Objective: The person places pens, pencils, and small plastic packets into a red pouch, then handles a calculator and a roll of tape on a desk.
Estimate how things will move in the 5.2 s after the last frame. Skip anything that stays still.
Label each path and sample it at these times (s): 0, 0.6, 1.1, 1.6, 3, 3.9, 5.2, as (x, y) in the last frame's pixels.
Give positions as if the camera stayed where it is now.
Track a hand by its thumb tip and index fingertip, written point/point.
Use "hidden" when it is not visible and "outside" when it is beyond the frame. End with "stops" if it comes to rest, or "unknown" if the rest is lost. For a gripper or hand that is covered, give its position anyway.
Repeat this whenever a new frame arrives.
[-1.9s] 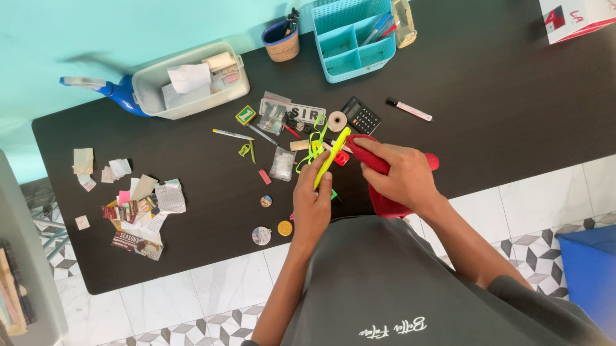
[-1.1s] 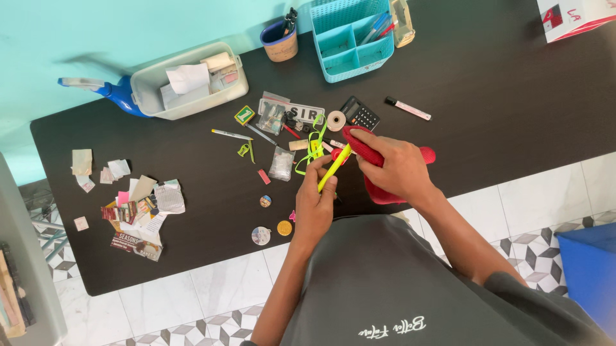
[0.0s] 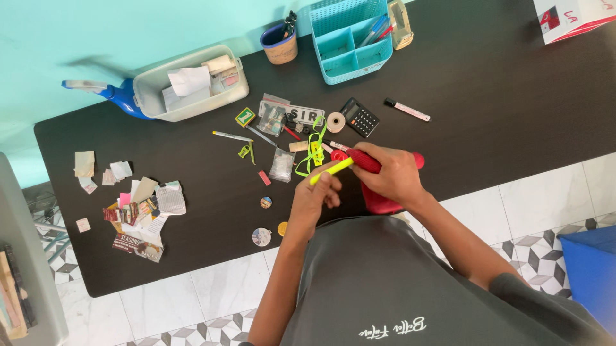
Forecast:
red cloth pouch: (382, 179) (380, 185) (368, 181) (376, 175) (374, 185) (374, 174) (377, 178)
left hand: (324, 171)/(340, 168) (316, 170)/(323, 159) (312, 166)/(332, 161) (335, 178)/(336, 164) (342, 182)/(318, 150) (321, 171)/(335, 168) (320, 172)/(333, 172)
right hand: (353, 165)/(356, 145) (369, 170)/(355, 143) (348, 176)/(338, 147) (354, 173)/(349, 140) (356, 185)/(339, 157) (357, 172)/(350, 141) (356, 170)/(349, 141)

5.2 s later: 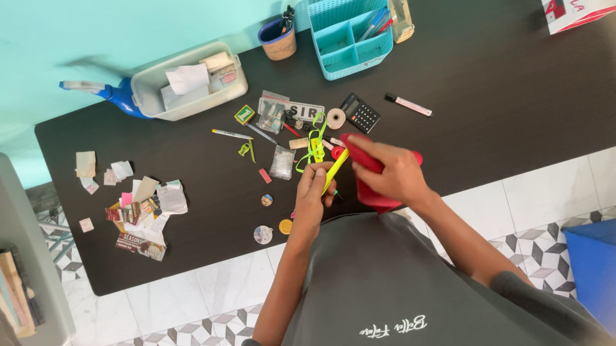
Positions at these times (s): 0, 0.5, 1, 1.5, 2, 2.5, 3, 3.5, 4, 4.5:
neon yellow highlighter pen: (336, 167) (335, 164) (332, 168) (339, 161) (332, 176) (338, 163) (340, 169) (319, 169) (329, 169) (337, 171)
red cloth pouch: (376, 176) (368, 178) (371, 176) (370, 179) (380, 182) (361, 188) (368, 181) (364, 195) (377, 176) (372, 166)
left hand: (319, 170)/(333, 170) (312, 165)/(331, 168) (331, 174)/(331, 168) (323, 169)/(337, 169) (337, 179)/(337, 171) (323, 168)/(330, 170) (323, 170)/(331, 173) (335, 173)/(338, 162) (324, 170)/(330, 152) (337, 176)/(339, 157)
right hand: (355, 168)/(348, 138) (346, 178)/(337, 148) (352, 171)/(344, 143) (351, 178)/(344, 148) (355, 171)/(354, 152) (344, 189)/(334, 161) (348, 180)/(341, 153) (345, 179)/(344, 158) (358, 173)/(347, 146) (354, 172)/(346, 143)

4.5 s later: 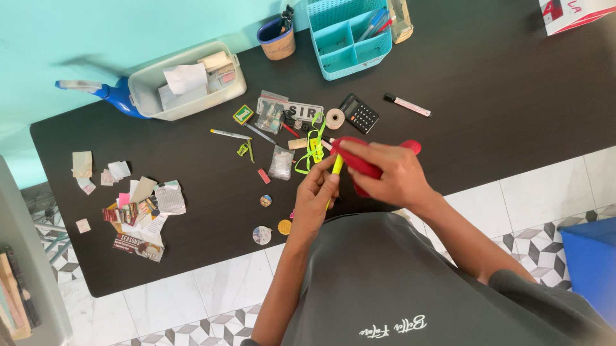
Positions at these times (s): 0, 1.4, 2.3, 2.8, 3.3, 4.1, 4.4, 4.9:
left hand: (335, 176)/(338, 157) (337, 178)/(329, 170) (329, 173)/(335, 173) (323, 170)/(342, 175) (328, 171)/(345, 177) (333, 175)/(348, 182) (329, 172)/(349, 186) (329, 172)/(347, 186)

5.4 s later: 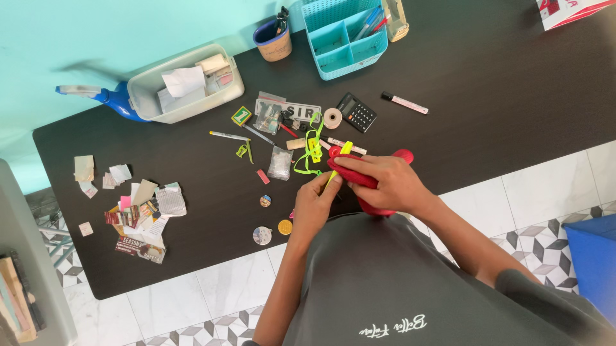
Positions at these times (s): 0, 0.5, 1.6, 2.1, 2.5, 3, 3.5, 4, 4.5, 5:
red cloth pouch: (368, 180) (371, 169) (371, 201) (379, 182) (369, 188) (374, 177) (374, 174) (375, 175) (380, 179) (370, 178)
left hand: (339, 174)/(345, 175) (340, 183)/(337, 171) (338, 174)/(338, 163) (321, 172)/(332, 160) (334, 182)/(333, 170) (336, 183)/(332, 170) (332, 178)/(326, 168) (328, 177)/(318, 154) (331, 178)/(319, 151) (318, 171)/(326, 170)
right hand: (353, 185)/(339, 157) (356, 178)/(343, 154) (337, 189)/(335, 176) (367, 175)/(356, 144) (353, 191)/(336, 162) (356, 178)/(341, 149) (355, 171)/(343, 142) (354, 168)/(344, 139) (361, 164)/(349, 138) (353, 178)/(340, 148)

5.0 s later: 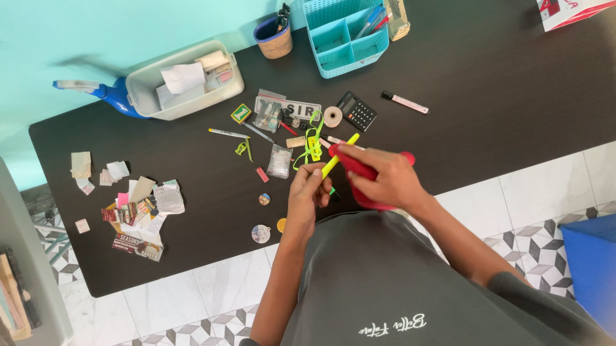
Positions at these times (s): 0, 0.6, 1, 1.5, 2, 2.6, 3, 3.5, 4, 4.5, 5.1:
neon yellow highlighter pen: (335, 161) (331, 168) (338, 164) (333, 171) (306, 164) (302, 164) (334, 167) (337, 169) (339, 172) (335, 168) (333, 169)
red cloth pouch: (370, 177) (371, 170) (364, 188) (380, 188) (367, 185) (365, 186) (372, 170) (368, 171) (374, 188) (370, 184) (364, 179)
left hand: (318, 171)/(326, 169) (314, 169)/(329, 172) (335, 176)/(325, 168) (332, 174)/(330, 169) (295, 161)/(308, 154) (291, 160)/(303, 153) (330, 172)/(341, 164) (339, 177)/(337, 158) (341, 181)/(337, 162) (330, 175)/(336, 158) (302, 164)/(333, 158)
right hand: (353, 177)/(340, 147) (355, 164)/(349, 133) (347, 183)/(336, 157) (354, 170)/(351, 155) (356, 181)/(348, 157) (350, 194)/(341, 171) (360, 170)/(355, 143) (352, 176)/(343, 149) (355, 177)/(343, 151) (351, 177)/(342, 151) (347, 183)/(338, 157)

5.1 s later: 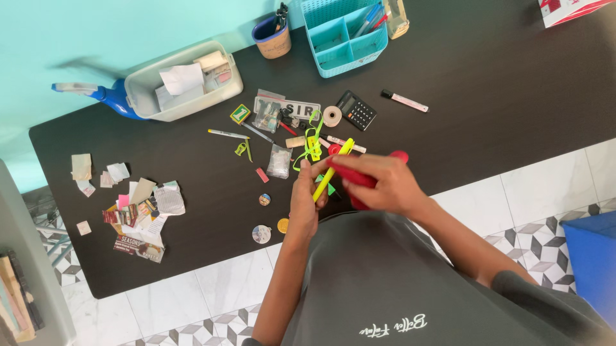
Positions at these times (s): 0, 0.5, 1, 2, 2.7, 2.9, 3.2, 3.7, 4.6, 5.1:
neon yellow highlighter pen: (333, 168) (338, 167) (335, 156) (329, 156) (324, 168) (338, 174) (332, 147) (361, 154) (373, 133) (334, 164)
red cloth pouch: (364, 178) (380, 177) (372, 164) (374, 180) (374, 186) (382, 185) (368, 169) (359, 185) (343, 176) (324, 154)
left hand: (302, 162)/(333, 157) (337, 179)/(337, 158) (319, 167)/(331, 158) (334, 161)/(335, 151) (299, 161)/(304, 157) (319, 184)/(325, 178) (316, 168)/(330, 172) (345, 173)/(349, 168) (335, 174)/(315, 154) (309, 166)/(308, 149)
right hand: (346, 182)/(337, 156) (359, 170)/(347, 146) (366, 152)/(363, 126) (367, 165)/(364, 140) (354, 177)/(357, 162) (362, 173)/(362, 154) (387, 156)/(370, 128) (359, 173)/(358, 146) (388, 141)/(373, 137) (348, 182)/(346, 169)

